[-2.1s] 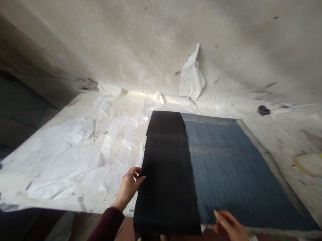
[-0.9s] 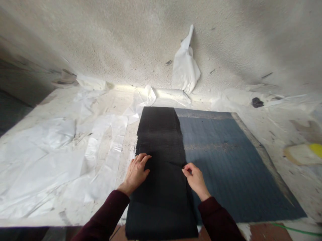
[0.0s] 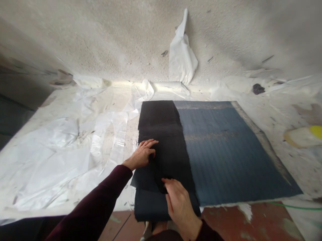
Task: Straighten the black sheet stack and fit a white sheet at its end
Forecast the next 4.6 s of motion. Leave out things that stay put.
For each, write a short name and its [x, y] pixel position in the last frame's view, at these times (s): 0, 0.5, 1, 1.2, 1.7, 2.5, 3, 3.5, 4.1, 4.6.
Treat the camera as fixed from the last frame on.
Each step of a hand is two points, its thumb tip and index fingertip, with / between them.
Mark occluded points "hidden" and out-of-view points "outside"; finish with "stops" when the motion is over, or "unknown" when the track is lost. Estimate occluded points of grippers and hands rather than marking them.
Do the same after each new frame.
black sheet stack: [161, 173] [161, 230] [169, 205] [168, 202] [167, 202] [166, 202] [165, 203] [165, 201] [164, 198] [165, 197]
left hand: [146, 158]/[154, 158] [127, 219]/[126, 219] [146, 208]/[144, 197] [144, 205]/[143, 196] [142, 204]/[139, 196] [141, 201]/[138, 194] [140, 199]/[137, 195] [144, 197]/[139, 193] [142, 197]/[137, 193] [140, 197]/[140, 188]
right hand: [170, 193]/[162, 185] outside/[181, 230] [188, 196]/[189, 196] [188, 195]/[190, 196] [187, 194]/[189, 194] [185, 195]/[189, 196] [185, 194]/[189, 195] [187, 193]/[189, 192] [189, 192]/[188, 181] [188, 192]/[186, 187]

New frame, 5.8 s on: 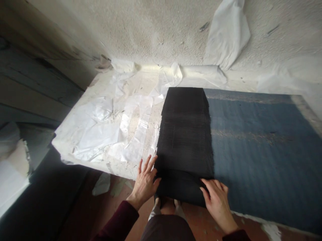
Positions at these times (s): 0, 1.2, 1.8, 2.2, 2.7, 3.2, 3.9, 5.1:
black sheet stack: [182, 185] [182, 187] [182, 188] [183, 189] [182, 191] [184, 195] [183, 197] [178, 194]
left hand: [158, 178]/[156, 177] [156, 179]/[154, 181] [157, 180]/[155, 182] [157, 181]/[155, 183] [156, 184]/[157, 182] [162, 200]/[169, 194] [161, 205]/[163, 195] [152, 190]/[148, 186]

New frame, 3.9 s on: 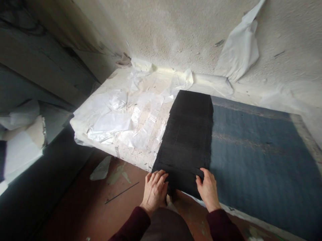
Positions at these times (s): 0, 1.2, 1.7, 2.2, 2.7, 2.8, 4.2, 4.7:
left hand: [163, 181]/[165, 174] [155, 171]/[153, 167] [157, 170]/[157, 170] [156, 175]/[157, 177] [156, 176]/[156, 171] [156, 174]/[156, 170] [159, 177]/[163, 176] [162, 180]/[167, 175]

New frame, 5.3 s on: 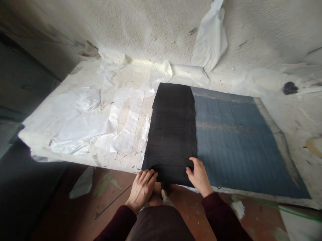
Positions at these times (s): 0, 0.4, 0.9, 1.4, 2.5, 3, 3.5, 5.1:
black sheet stack: [170, 172] [171, 172] [167, 171] [167, 172] [171, 172] [171, 172] [172, 172] [170, 163]
left hand: [153, 180]/[158, 174] [154, 180]/[158, 174] [154, 180]/[157, 174] [153, 181]/[155, 174] [156, 180]/[159, 174] [157, 179]/[159, 174] [154, 174]/[155, 172] [164, 182]/[165, 176]
right hand: [190, 167]/[190, 159] [191, 165]/[188, 161] [182, 164]/[179, 162] [182, 164]/[179, 162] [192, 171]/[192, 169] [194, 170]/[193, 167] [194, 170]/[193, 165] [194, 171]/[194, 164]

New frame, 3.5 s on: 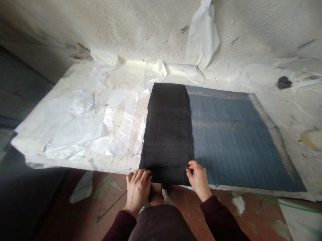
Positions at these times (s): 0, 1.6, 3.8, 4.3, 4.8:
black sheet stack: [167, 173] [168, 163] stops
white sheet: hidden hidden [160, 191] [167, 193] [166, 192]
left hand: [149, 176]/[151, 174] [160, 183]/[160, 177] unknown
right hand: [189, 169]/[188, 165] [190, 170]/[190, 163] [184, 190]/[185, 193] [193, 186]/[191, 187] [189, 178]/[193, 186]

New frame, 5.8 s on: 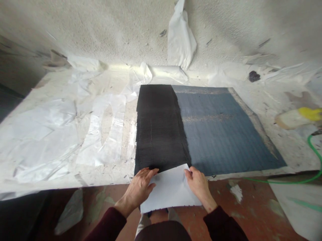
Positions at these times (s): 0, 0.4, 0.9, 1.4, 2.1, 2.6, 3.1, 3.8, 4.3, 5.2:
white sheet: [169, 189] [168, 189] [168, 189] [167, 188] [164, 189] stops
left hand: [152, 184]/[158, 171] [152, 177]/[159, 168] [155, 175]/[160, 166] [149, 175]/[151, 166] [135, 181]/[134, 175] [134, 180]/[132, 173] [137, 178]/[135, 172] [138, 178]/[133, 175] [138, 178]/[133, 175] [134, 180]/[131, 175]

